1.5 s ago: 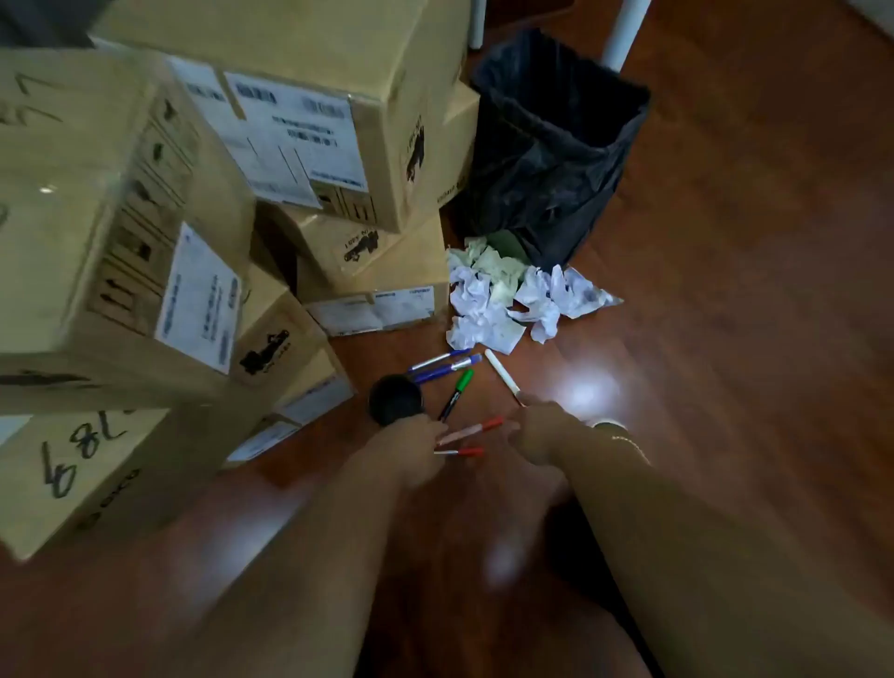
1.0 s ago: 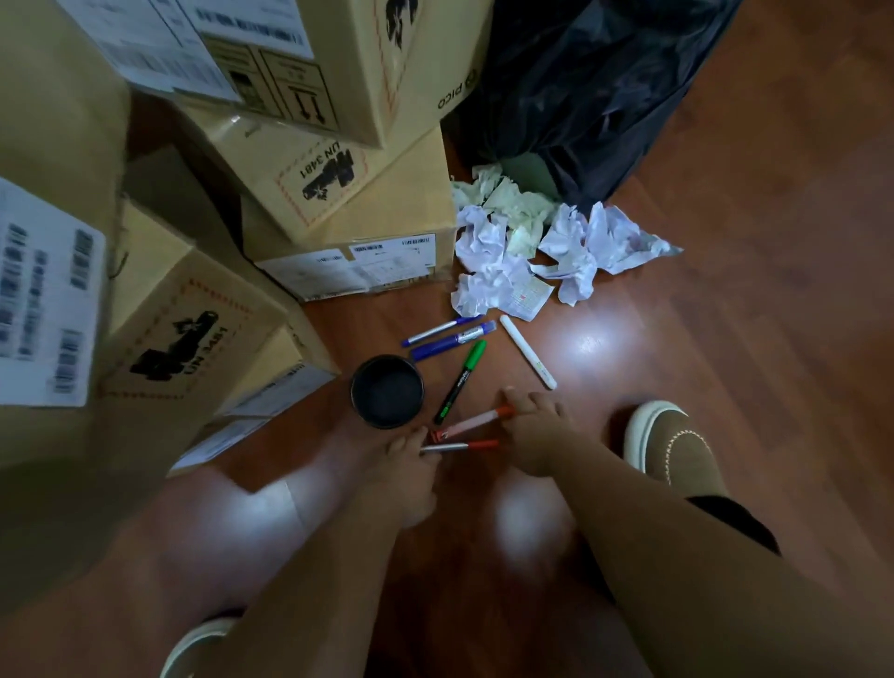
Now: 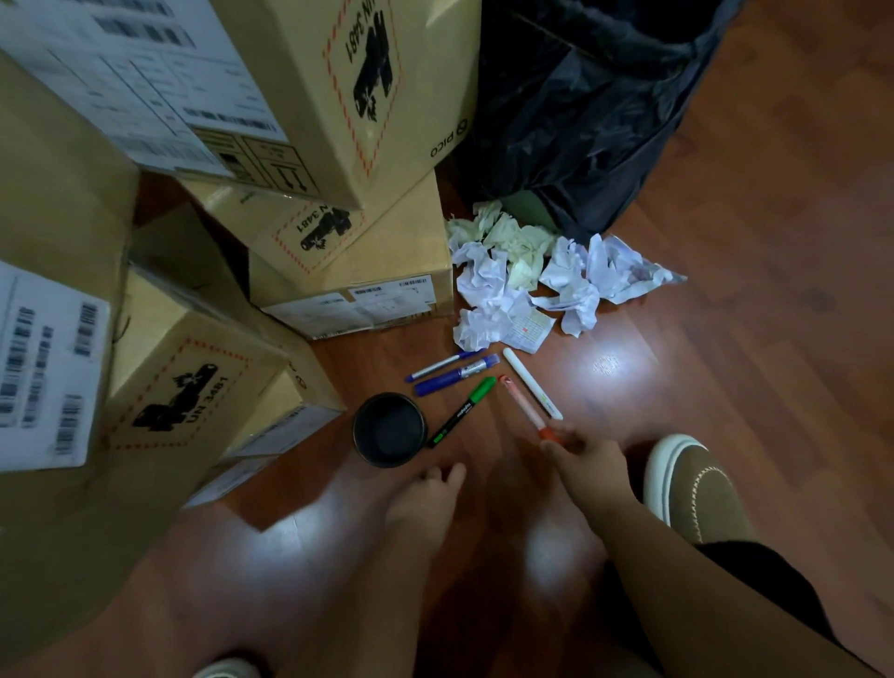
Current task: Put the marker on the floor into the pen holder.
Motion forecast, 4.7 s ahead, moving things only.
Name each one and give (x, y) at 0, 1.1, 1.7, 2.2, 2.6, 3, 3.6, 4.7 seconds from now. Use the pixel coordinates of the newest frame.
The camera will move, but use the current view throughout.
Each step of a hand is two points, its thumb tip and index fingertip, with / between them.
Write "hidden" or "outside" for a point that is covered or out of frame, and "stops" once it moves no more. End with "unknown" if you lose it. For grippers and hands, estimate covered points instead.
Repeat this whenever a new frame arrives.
orange marker: (528, 410) (418, 427) (396, 442) stops
green-capped marker: (462, 411) (462, 411) (462, 411) (473, 399) (494, 429) (432, 427) (348, 414) hidden
white marker with yellow end: (532, 383) (532, 383) (532, 383) (535, 406) (559, 448) (525, 405) (423, 421) (404, 447)
thick blue marker: (455, 376) (455, 376) (455, 376) (455, 376) (455, 376) (455, 376) (455, 376) (484, 412)
left hand: (424, 506)/(458, 455) (337, 416)/(347, 400) (497, 421)/(513, 413) (485, 461)/(473, 418) (483, 459)/(496, 452) (453, 443)/(461, 431) (360, 408)/(360, 393) (429, 391)/(431, 372)
right hand: (546, 443)/(546, 428) (421, 431)/(425, 419) (517, 401)/(513, 393) (547, 449)/(548, 438) (565, 483)/(572, 464) (549, 429)/(541, 434) (425, 427)/(419, 430) (503, 422)/(493, 402)

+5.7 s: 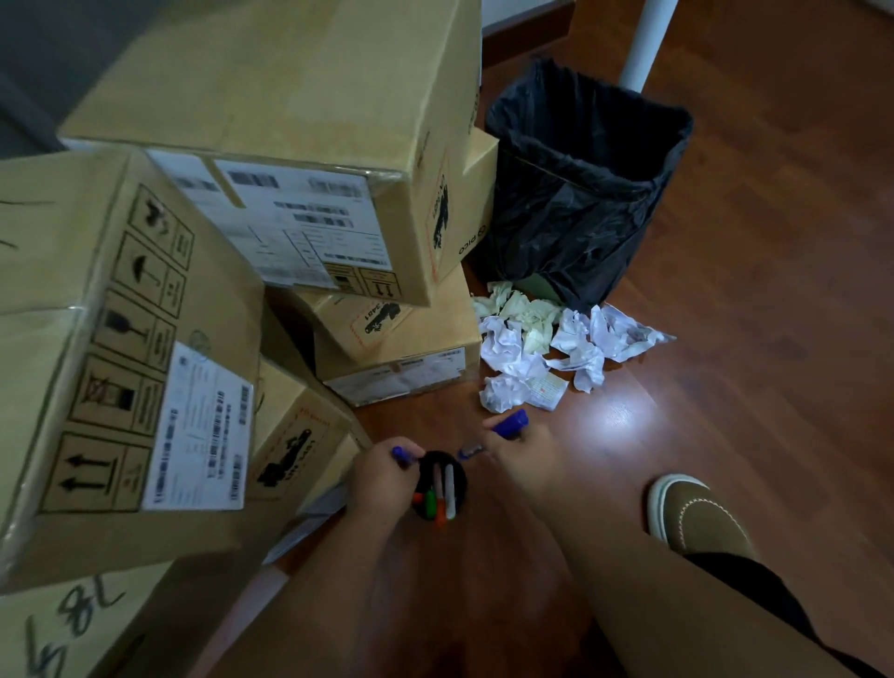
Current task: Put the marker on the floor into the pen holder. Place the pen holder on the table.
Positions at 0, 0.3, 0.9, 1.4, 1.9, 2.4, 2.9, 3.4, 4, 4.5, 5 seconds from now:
thin red-capped marker: (419, 498) (419, 498) (419, 498) (459, 421) hidden hidden hidden hidden hidden hidden hidden
orange marker: (439, 496) (439, 496) (439, 496) (521, 437) hidden hidden hidden hidden hidden hidden hidden
green-capped marker: (430, 502) (430, 502) (430, 502) (503, 421) hidden hidden hidden hidden hidden hidden hidden
white marker with yellow end: (450, 492) (450, 492) (450, 492) (548, 430) hidden hidden hidden hidden hidden hidden hidden
thin blue-and-white marker: (402, 457) (407, 481) (423, 495) (471, 392) hidden hidden hidden hidden hidden hidden hidden
thick blue marker: (497, 433) (466, 459) (447, 491) (535, 409) hidden hidden hidden hidden hidden hidden hidden
black mesh pen holder: (437, 485) (437, 485) (438, 487) (502, 436) hidden hidden hidden hidden hidden hidden hidden
left hand: (410, 462)/(423, 457) (410, 491)/(412, 464) (401, 473)/(411, 484) (415, 472)/(439, 423) unknown
right hand: (481, 438)/(480, 439) (456, 472)/(449, 457) (467, 455)/(455, 479) (572, 409)/(546, 417) unknown

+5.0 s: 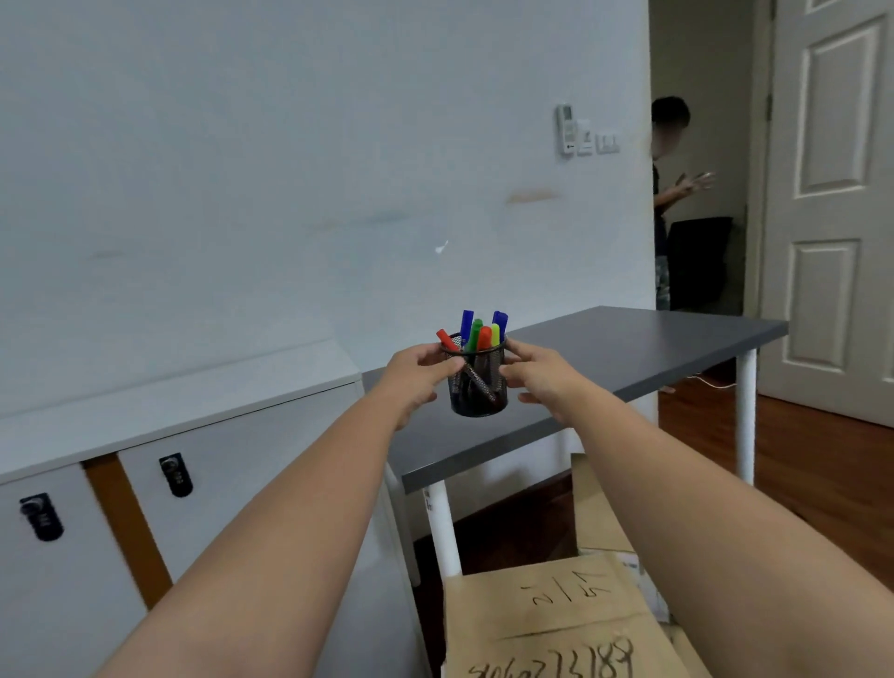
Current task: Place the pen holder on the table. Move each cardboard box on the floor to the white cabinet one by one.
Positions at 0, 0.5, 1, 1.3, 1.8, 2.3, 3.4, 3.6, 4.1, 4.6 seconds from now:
thin red-capped marker: (454, 350) (420, 360) (430, 361) (435, 357) (414, 345) (401, 339) (387, 341) stops
orange marker: (483, 341) (446, 358) (452, 358) (454, 355) (425, 344) (411, 337) (401, 334) stops
green-capped marker: (472, 337) (439, 357) (446, 358) (449, 354) (423, 338) (409, 333) (396, 334) stops
white marker with yellow end: (494, 337) (455, 354) (460, 356) (462, 352) (432, 343) (418, 336) (405, 332) stops
thin blue-and-white marker: (465, 327) (431, 345) (442, 348) (448, 345) (428, 332) (411, 327) (389, 332) stops
thick blue marker: (500, 323) (458, 343) (464, 346) (467, 344) (438, 336) (423, 330) (406, 328) stops
black mesh pen holder: (476, 379) (441, 384) (449, 386) (454, 379) (430, 363) (415, 352) (399, 353) stops
left hand: (462, 362)/(453, 348) (433, 373)/(420, 356) (440, 373)/(433, 360) (444, 369)/(440, 357) (416, 361)/(414, 358) (398, 356)/(399, 353) (432, 364)/(413, 353) (455, 379)/(442, 364) (505, 413)/(488, 402) (561, 480)/(532, 455)
right hand: (506, 371)/(496, 337) (460, 378)/(460, 351) (468, 377)/(468, 355) (469, 379)/(470, 353) (446, 376)/(443, 346) (430, 351)/(428, 343) (470, 367)/(472, 366) (491, 374)/(495, 371) (577, 396)/(575, 391) (663, 458)/(644, 443)

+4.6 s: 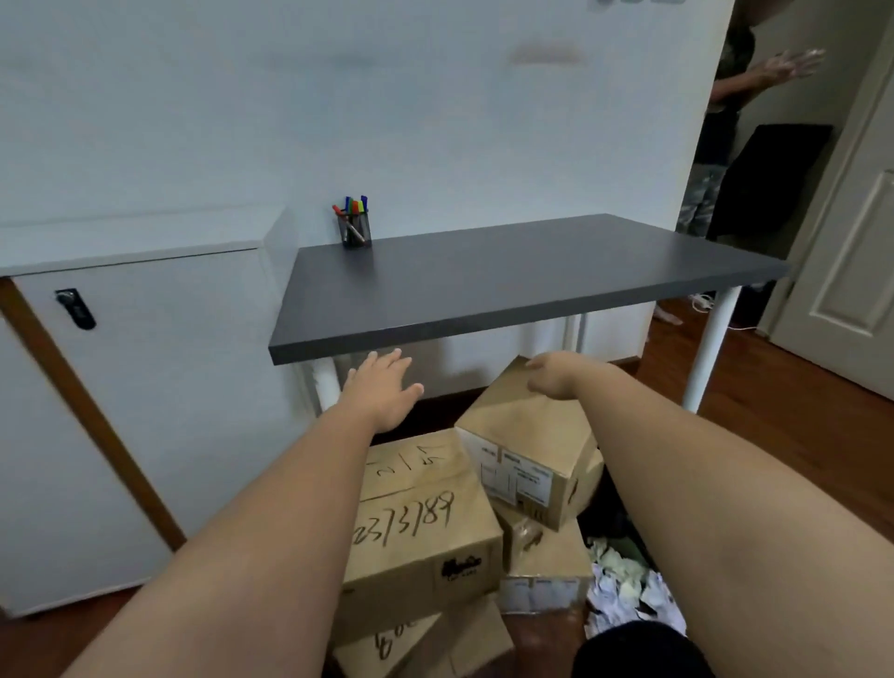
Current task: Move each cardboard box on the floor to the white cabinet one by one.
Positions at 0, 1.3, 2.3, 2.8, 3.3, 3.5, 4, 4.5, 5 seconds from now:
cardboard box marked 21/57: (412, 531) (330, 529) (144, 266) (189, 238) (198, 229) (156, 224) (50, 219) (53, 225) outside
left hand: (418, 381)/(405, 353) (182, 532)/(187, 546) outside outside outside outside outside outside outside
right hand: (534, 381)/(530, 363) (392, 458)/(390, 463) (238, 234)/(254, 212) (241, 220)/(258, 163) (205, 196)/(226, 147) (138, 181)/(139, 131) (108, 203)/(135, 185) (19, 223)/(46, 219) outside

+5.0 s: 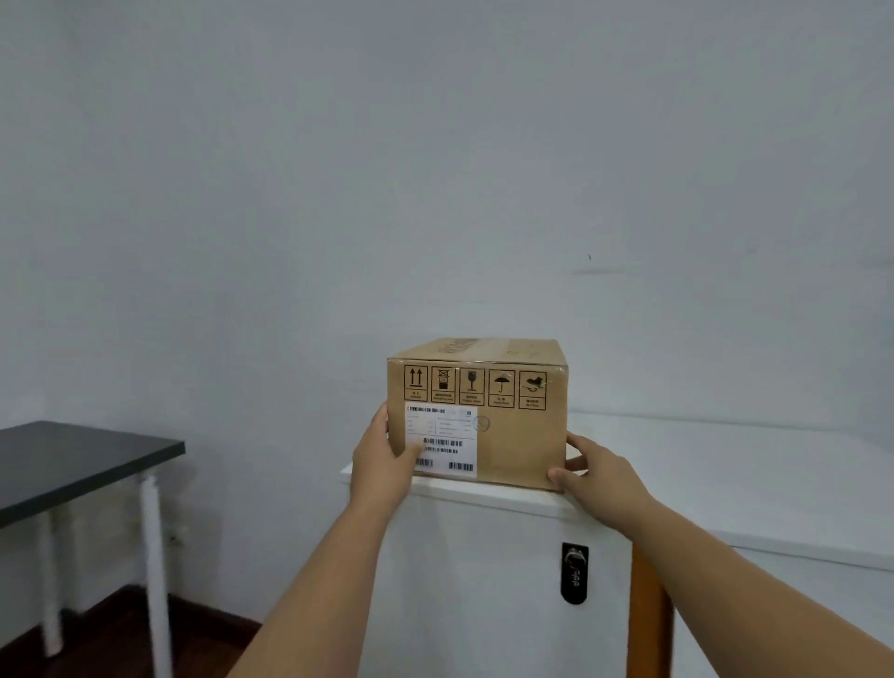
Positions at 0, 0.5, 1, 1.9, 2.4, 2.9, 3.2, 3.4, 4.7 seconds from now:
cardboard box marked 21/57: (478, 414) (467, 397) (464, 394) hidden hidden hidden hidden hidden (460, 395)
left hand: (419, 441)/(405, 400) (412, 437)/(393, 409) (485, 423)/(460, 371) unknown
right hand: (550, 465)/(558, 428) (531, 443)/(544, 428) (620, 459)/(626, 455) unknown

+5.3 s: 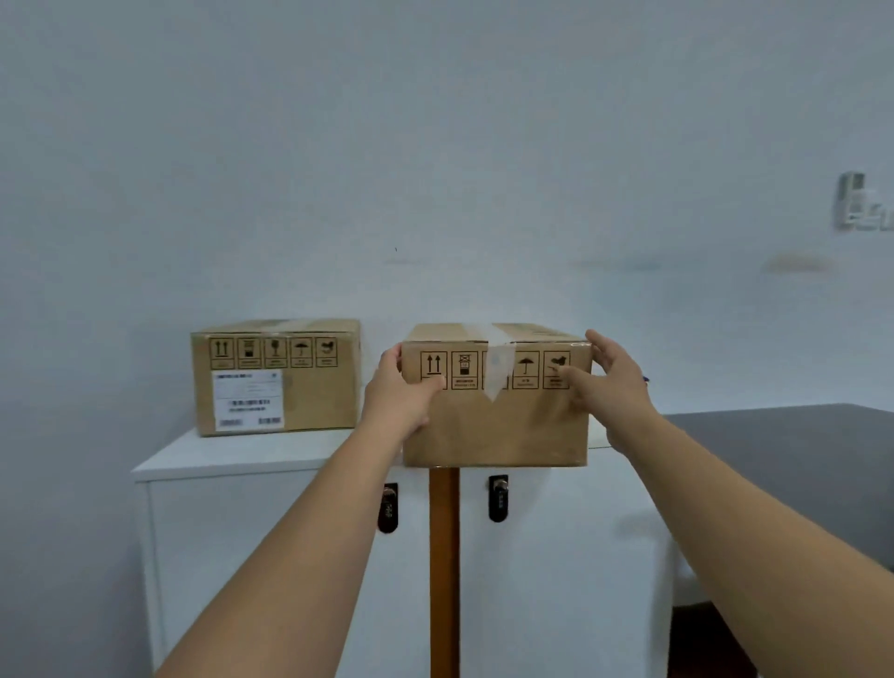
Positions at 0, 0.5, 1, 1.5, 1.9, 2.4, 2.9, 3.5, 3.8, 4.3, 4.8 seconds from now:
cardboard box with white tape: (494, 396) (430, 376) (421, 367) (416, 374) (416, 374) hidden hidden hidden hidden hidden hidden
left hand: (442, 373)/(409, 341) (356, 405)/(358, 403) (358, 404)/(333, 390) (456, 400)/(446, 373) (705, 448)/(670, 396) outside outside outside outside outside outside
right hand: (563, 367)/(589, 332) (482, 400)/(502, 366) (462, 402)/(489, 362) (503, 410)/(523, 381) (746, 438)/(765, 407) outside outside outside outside outside outside

